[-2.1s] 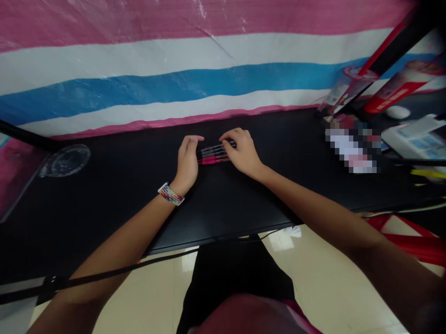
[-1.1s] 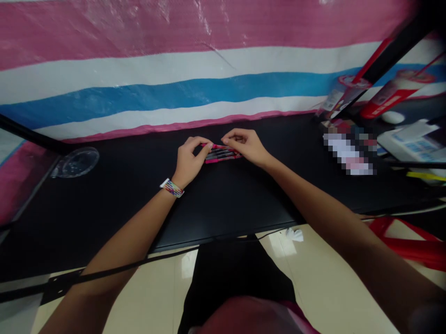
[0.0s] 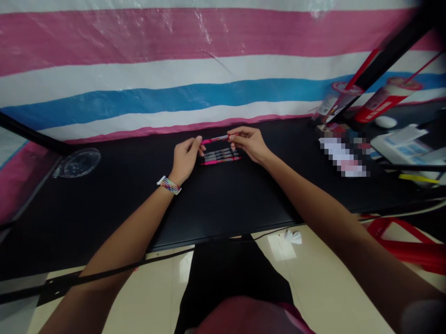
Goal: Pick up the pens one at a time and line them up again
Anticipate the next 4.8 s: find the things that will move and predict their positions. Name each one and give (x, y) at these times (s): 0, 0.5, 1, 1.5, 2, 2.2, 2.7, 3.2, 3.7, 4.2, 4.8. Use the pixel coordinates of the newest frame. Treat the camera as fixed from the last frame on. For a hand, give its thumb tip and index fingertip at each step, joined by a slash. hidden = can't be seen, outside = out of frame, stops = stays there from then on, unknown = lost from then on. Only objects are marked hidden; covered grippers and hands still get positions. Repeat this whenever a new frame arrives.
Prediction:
left hand: (203, 137)/(205, 148) (204, 138)/(205, 147) (203, 139)/(202, 143) (199, 135)/(201, 149) (201, 142)/(203, 139) (202, 142)/(203, 140) (200, 140)/(202, 145) (204, 144)/(203, 143) (206, 141)/(205, 146) (204, 138)/(204, 147) (201, 135)/(202, 149)
right hand: (228, 138)/(229, 134) (231, 135)/(231, 132) (230, 135)/(231, 132) (231, 134)/(231, 130) (233, 133)/(234, 129) stops

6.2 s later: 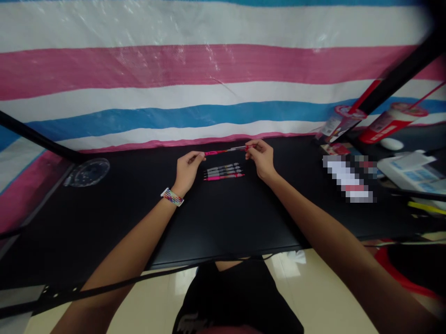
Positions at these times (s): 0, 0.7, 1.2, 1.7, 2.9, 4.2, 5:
left hand: (205, 153)/(206, 158) (211, 159)/(205, 145) (205, 155)/(205, 151) (204, 153)/(207, 160) (209, 157)/(211, 160) (210, 157)/(207, 152) (212, 158)/(208, 154)
right hand: (246, 150)/(246, 146) (236, 154)/(235, 150) (235, 154)/(235, 149) (234, 154)/(233, 149) (234, 155)/(233, 151) (244, 149)/(230, 146) (244, 149)/(233, 146)

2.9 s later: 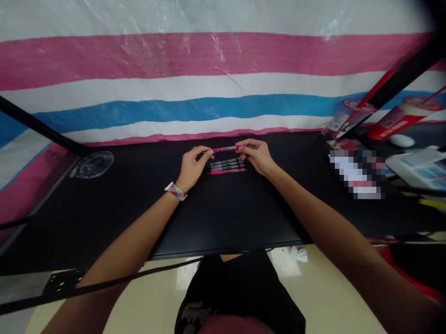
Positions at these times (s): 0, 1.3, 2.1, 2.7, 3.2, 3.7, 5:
pink pen: (224, 149) (223, 146) (224, 146) (224, 146) (224, 146) (224, 145) (226, 161)
left hand: (212, 151)/(214, 154) (213, 151)/(210, 146) (215, 151)/(212, 147) (215, 151)/(212, 147) (215, 151)/(212, 148) (214, 150)/(211, 147) (211, 161)/(216, 162)
right hand: (237, 149)/(237, 146) (248, 142)/(234, 139) (248, 143)/(237, 140) (247, 141)/(236, 140) (247, 141)/(236, 139) (247, 135)/(232, 139) (240, 160)/(234, 162)

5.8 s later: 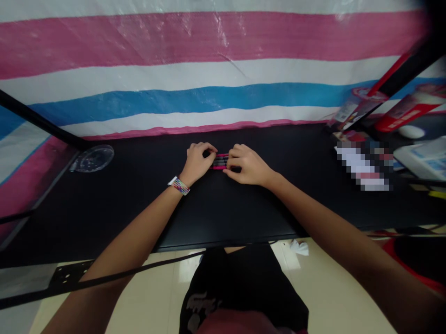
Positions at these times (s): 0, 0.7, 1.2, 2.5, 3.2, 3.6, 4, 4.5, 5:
pink pen: (229, 168) (229, 171) (231, 160) (228, 142) (225, 141) (229, 136) (228, 140) stops
left hand: (213, 154)/(217, 154) (215, 150)/(218, 152) (224, 153)/(223, 157) (212, 138)/(213, 149) (208, 135)/(207, 154) (207, 140)/(206, 139) (211, 143)/(211, 140) (210, 139)/(207, 132) (219, 149)/(209, 129)
right hand: (224, 170)/(230, 173) (229, 173)/(222, 175) (229, 162)/(223, 160) (241, 142)/(241, 138) (241, 140)/(242, 136) (249, 135)/(250, 131) (244, 138)/(245, 135) (241, 139)/(241, 135) (240, 139)/(241, 136)

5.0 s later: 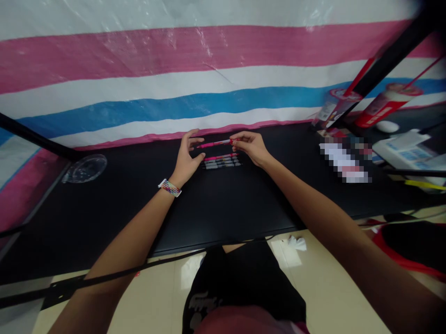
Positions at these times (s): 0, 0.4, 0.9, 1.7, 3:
left hand: (211, 153)/(200, 134) (207, 148)/(208, 150) (206, 146)/(207, 143) stops
right hand: (230, 142)/(231, 139) (231, 143)/(232, 140) (235, 140)/(229, 137) (240, 134)/(226, 136) (240, 131)/(226, 134)

